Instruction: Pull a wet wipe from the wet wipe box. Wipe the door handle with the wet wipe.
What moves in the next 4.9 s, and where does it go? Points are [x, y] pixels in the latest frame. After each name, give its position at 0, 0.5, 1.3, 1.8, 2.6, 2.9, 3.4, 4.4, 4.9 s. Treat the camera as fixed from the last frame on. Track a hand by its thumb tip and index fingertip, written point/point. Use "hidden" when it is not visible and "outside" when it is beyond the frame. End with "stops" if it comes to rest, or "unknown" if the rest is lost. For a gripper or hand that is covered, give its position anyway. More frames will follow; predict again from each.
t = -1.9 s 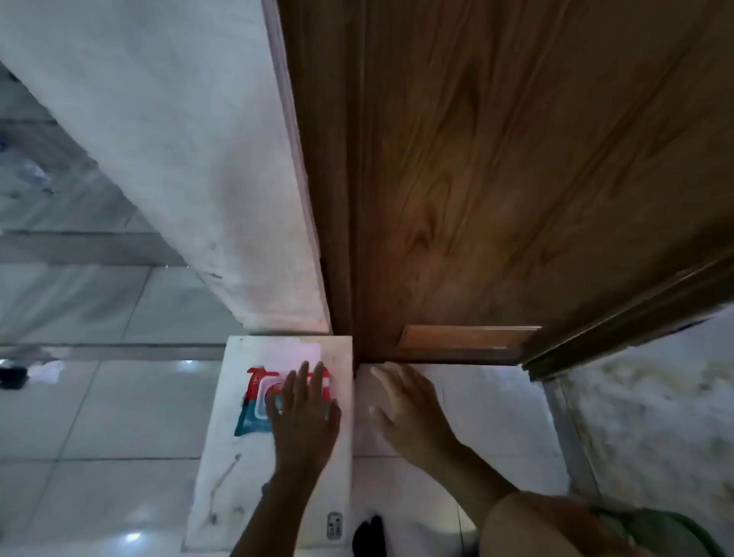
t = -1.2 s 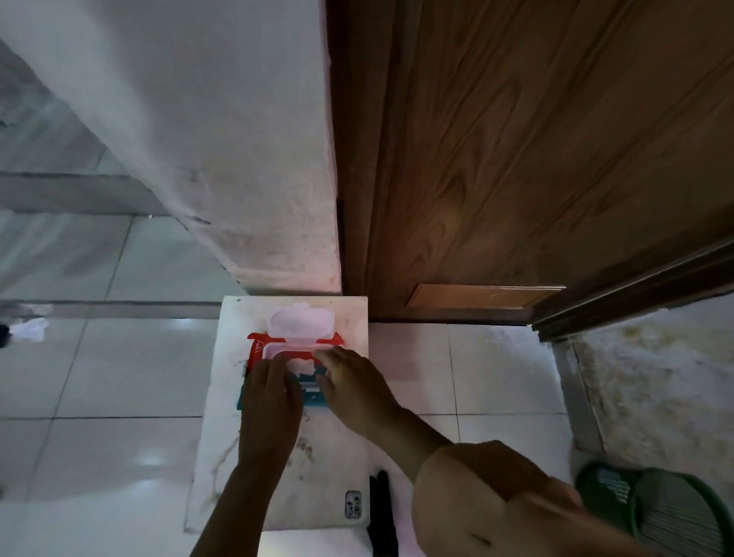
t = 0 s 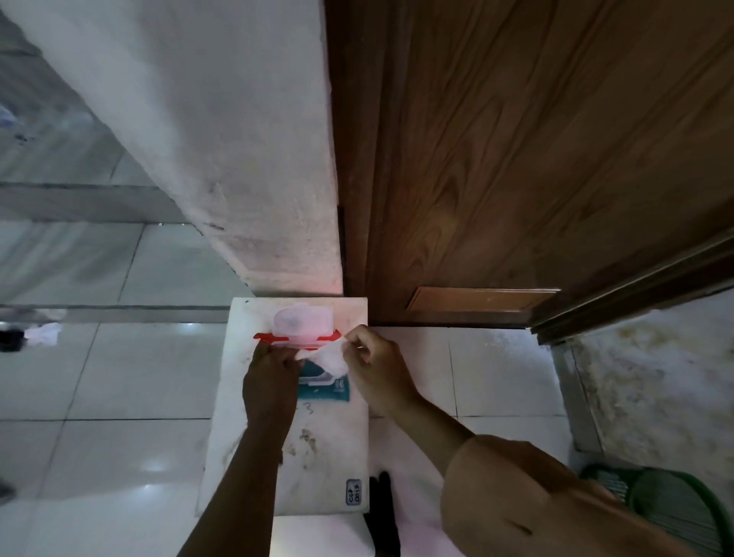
white wet wipe: [327, 356] [459, 312] outside outside outside outside outside outside outside
left hand: [293, 355]/[291, 356] [392, 306]/[387, 297] outside outside outside outside outside outside outside
right hand: [343, 338]/[339, 350] [488, 286]/[485, 303] outside outside outside outside outside outside outside

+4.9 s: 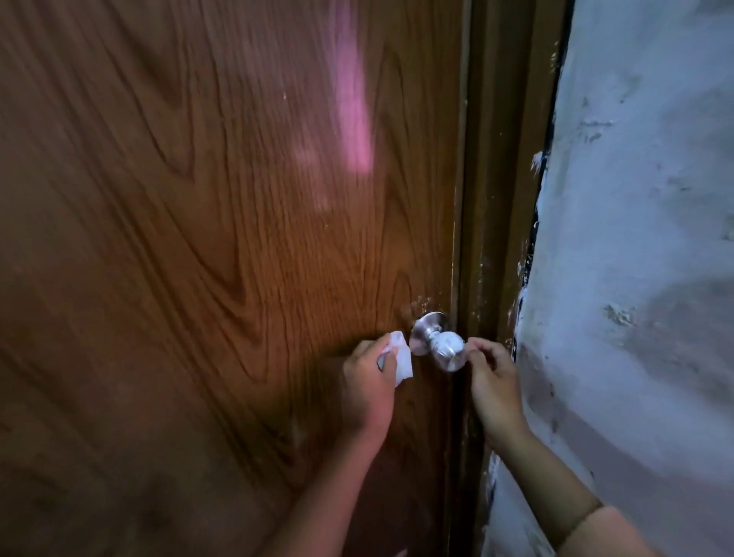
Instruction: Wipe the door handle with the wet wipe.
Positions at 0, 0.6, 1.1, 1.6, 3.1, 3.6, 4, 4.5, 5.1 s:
white wet wipe: [398, 357] [418, 342] [428, 329] [432, 332] [421, 345] [422, 327] stops
left hand: [388, 347]/[388, 331] [409, 336]/[414, 315] [419, 324]/[424, 305] [423, 316]/[425, 305] [444, 324]/[442, 318] [411, 311]/[413, 313] [409, 331]/[416, 319] [406, 322]/[408, 321] [411, 339]/[415, 332]
right hand: [468, 345]/[462, 338] [473, 316]/[451, 329] [473, 309]/[440, 327] [472, 312]/[439, 330] [476, 314]/[444, 327] [476, 315]/[441, 328] stops

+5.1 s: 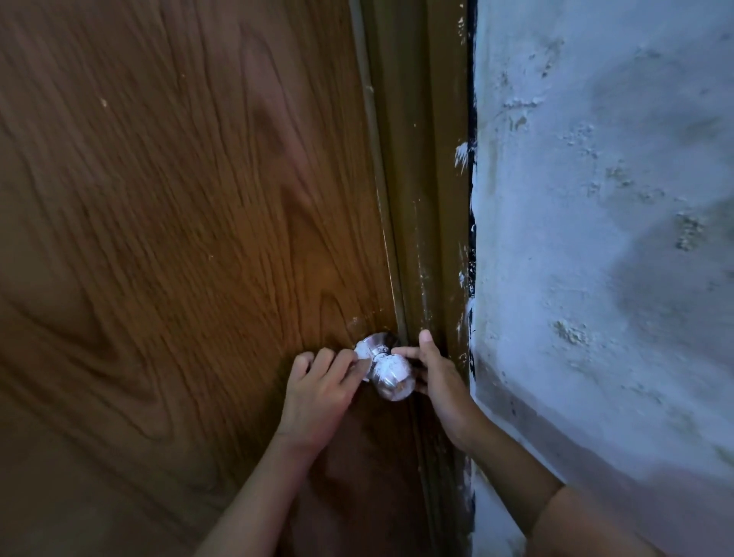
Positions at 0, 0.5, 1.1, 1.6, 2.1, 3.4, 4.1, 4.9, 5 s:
white wet wipe: [364, 354] [373, 348] [385, 343] [377, 345] [361, 362] [364, 378] [371, 381] [403, 351] [404, 354]
left hand: [352, 365]/[359, 356] [361, 362]/[369, 354] [367, 374]/[382, 357] [364, 360]/[371, 355] [348, 367]/[354, 363] [353, 389]/[354, 388] [353, 384]/[359, 370] [350, 368]/[359, 327] [350, 367]/[359, 327]
right hand: [421, 330]/[385, 355] [423, 332]/[385, 355] [430, 333]/[389, 351] [427, 330]/[393, 358] [429, 332]/[394, 358] [431, 360]/[398, 374] [391, 383]/[380, 369] [412, 346]/[392, 351] [412, 348]/[392, 358]

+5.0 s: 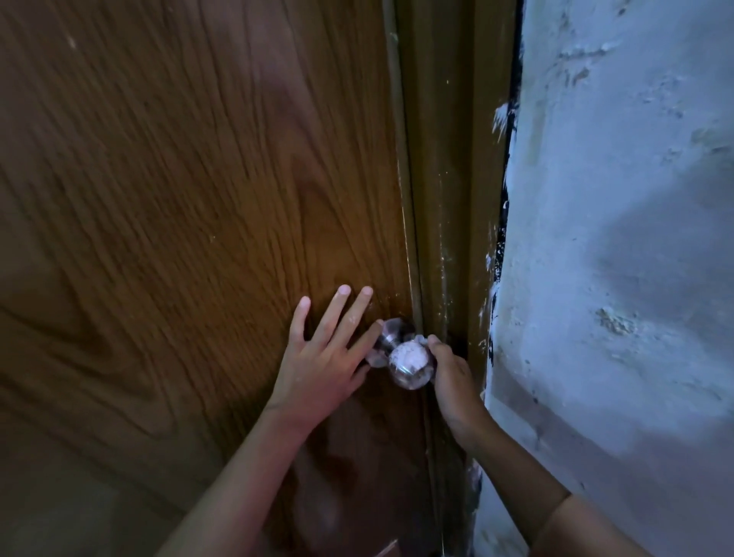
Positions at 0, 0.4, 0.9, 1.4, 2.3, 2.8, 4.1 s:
white wet wipe: [421, 341] [404, 322] [396, 328] [410, 330] [412, 334] [381, 371] [408, 341]
left hand: [362, 355]/[372, 313] [365, 355]/[374, 313] [365, 354]/[374, 311] [363, 355]/[371, 313] [364, 359]/[372, 316] [376, 378]/[379, 370] [406, 335]/[418, 331]
right hand: [429, 335]/[409, 345] [403, 341]/[386, 323] [400, 344]/[388, 346] [418, 334]/[397, 341] [422, 333]/[400, 342] [442, 355]/[396, 361] [445, 326]/[404, 348]

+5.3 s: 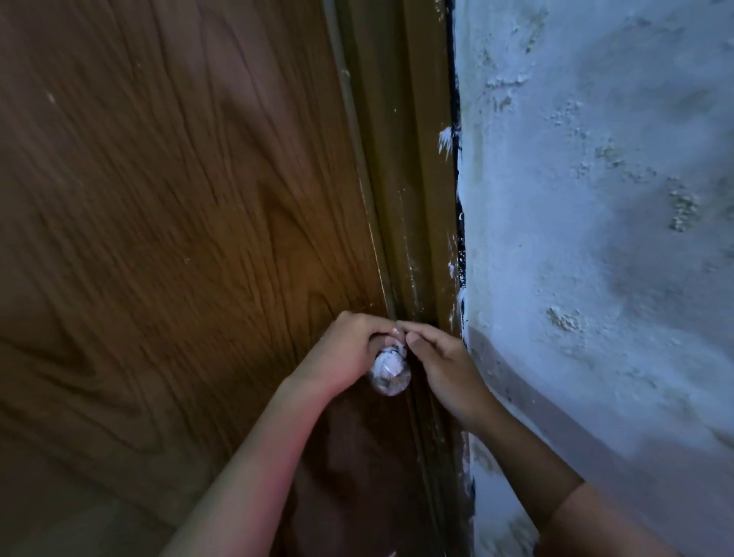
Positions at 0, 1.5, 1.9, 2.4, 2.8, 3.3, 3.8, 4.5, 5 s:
white wet wipe: [396, 345] [374, 372] [376, 365] [378, 359] [387, 367] [367, 361] [377, 382] [396, 373] [409, 379]
left hand: [396, 338]/[410, 342] [340, 368]/[351, 318] [344, 362]/[351, 320] stops
right hand: [407, 332]/[389, 320] [394, 398]/[375, 379] [386, 369]/[367, 352] [392, 366]/[373, 349] [403, 378]/[386, 368] [372, 378]/[361, 367] [388, 393]/[375, 382] [403, 380]/[390, 364] [418, 356]/[401, 344]

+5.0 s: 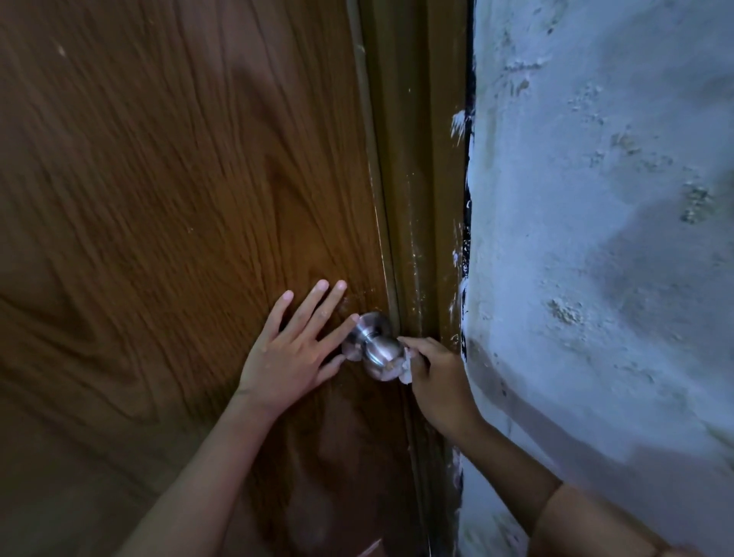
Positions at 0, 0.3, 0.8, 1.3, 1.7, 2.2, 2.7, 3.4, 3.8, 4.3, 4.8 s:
white wet wipe: [406, 366] [369, 347] [376, 348] [376, 358] [406, 383] [360, 351] [370, 342] [378, 351] [405, 351] [379, 385] [395, 377]
right hand: [416, 345]/[400, 332] [380, 361]/[364, 342] [394, 364]/[371, 347] [392, 379]/[373, 363] [413, 361]/[401, 344] [373, 365]/[354, 362] [378, 356]/[372, 330] [389, 366]/[380, 348] [411, 345]/[392, 335] [374, 387]/[365, 368] [394, 366]/[391, 368]

